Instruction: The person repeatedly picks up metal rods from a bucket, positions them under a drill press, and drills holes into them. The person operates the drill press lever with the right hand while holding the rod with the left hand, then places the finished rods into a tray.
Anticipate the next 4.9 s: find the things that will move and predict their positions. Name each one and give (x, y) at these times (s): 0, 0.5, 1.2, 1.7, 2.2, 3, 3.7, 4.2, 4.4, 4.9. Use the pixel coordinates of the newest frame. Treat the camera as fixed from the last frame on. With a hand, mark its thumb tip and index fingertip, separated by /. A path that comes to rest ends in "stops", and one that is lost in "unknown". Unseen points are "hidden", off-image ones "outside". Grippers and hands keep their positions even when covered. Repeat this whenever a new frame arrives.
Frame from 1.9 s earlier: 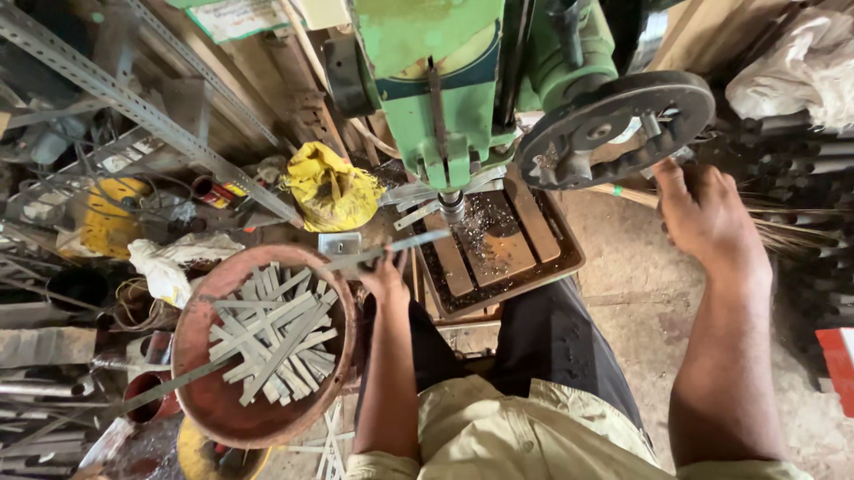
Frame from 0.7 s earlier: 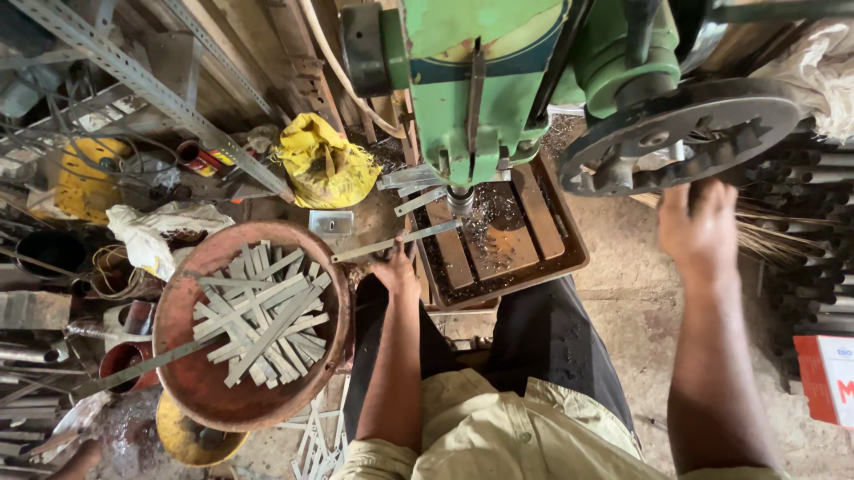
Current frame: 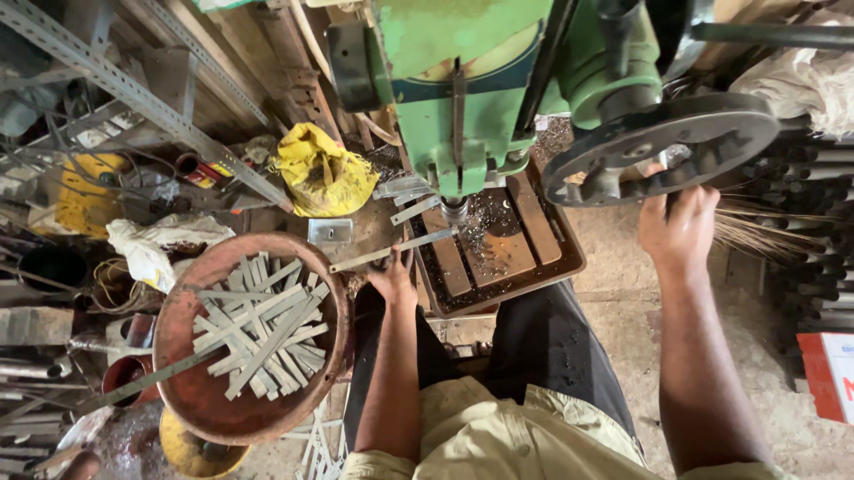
drill press feed lever with black grips: (671, 200) (670, 184) (671, 190) (667, 184) (666, 182) (676, 185) (674, 190) (667, 185) (664, 186) (662, 178)
left hand: (396, 250)/(372, 248) (412, 234)/(395, 228) (420, 239)/(399, 238) (421, 240)/(395, 242) (425, 235)/(402, 231) (427, 234)/(404, 236) (429, 237)/(405, 236) (429, 234)/(400, 242) stops
right hand: (661, 182)/(664, 166) (651, 162)/(663, 170) (660, 163)/(657, 156) (660, 168)/(658, 150) (651, 158)/(653, 169) (663, 158)/(661, 168) (662, 159)/(660, 165) (656, 160)/(654, 155) (652, 165)/(652, 157) (648, 152)/(652, 168)

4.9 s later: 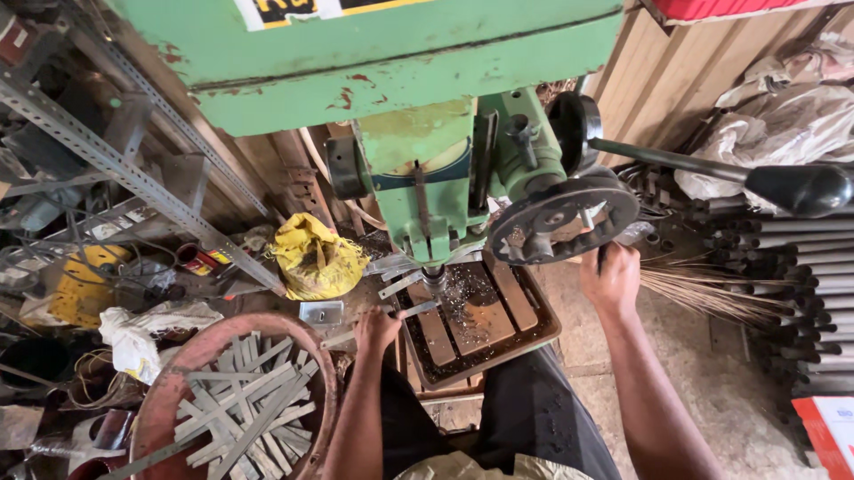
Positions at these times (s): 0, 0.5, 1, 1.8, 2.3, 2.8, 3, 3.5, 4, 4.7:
flat metal strip: (380, 323) (379, 326) (365, 344) hidden hidden hidden hidden hidden hidden hidden
flat metal strip: hidden hidden hidden (246, 408) (305, 356) (383, 345) (384, 357) (382, 358) (382, 335) (384, 334)
drill press feed lever with black grips: (602, 257) (593, 259) (607, 256) (617, 260) (619, 267) (616, 267) (616, 268) (618, 260) (616, 268) (625, 266)
left hand: (405, 311)/(381, 318) (402, 314)/(383, 321) (379, 337)/(364, 337) (270, 405)/(260, 404) (300, 375)/(299, 364) (408, 326)/(392, 326) (415, 344)/(400, 336) (399, 337)/(393, 338) (414, 319)/(388, 332) (416, 317)/(390, 325)
right hand: (587, 236)/(593, 249) (581, 233)/(584, 244) (592, 255)/(601, 265) (610, 260)/(608, 255) (602, 251)/(608, 255) (597, 254)/(605, 254) (597, 253)/(604, 252) (602, 249)/(608, 247) (598, 251)/(604, 254) (607, 261)/(609, 264)

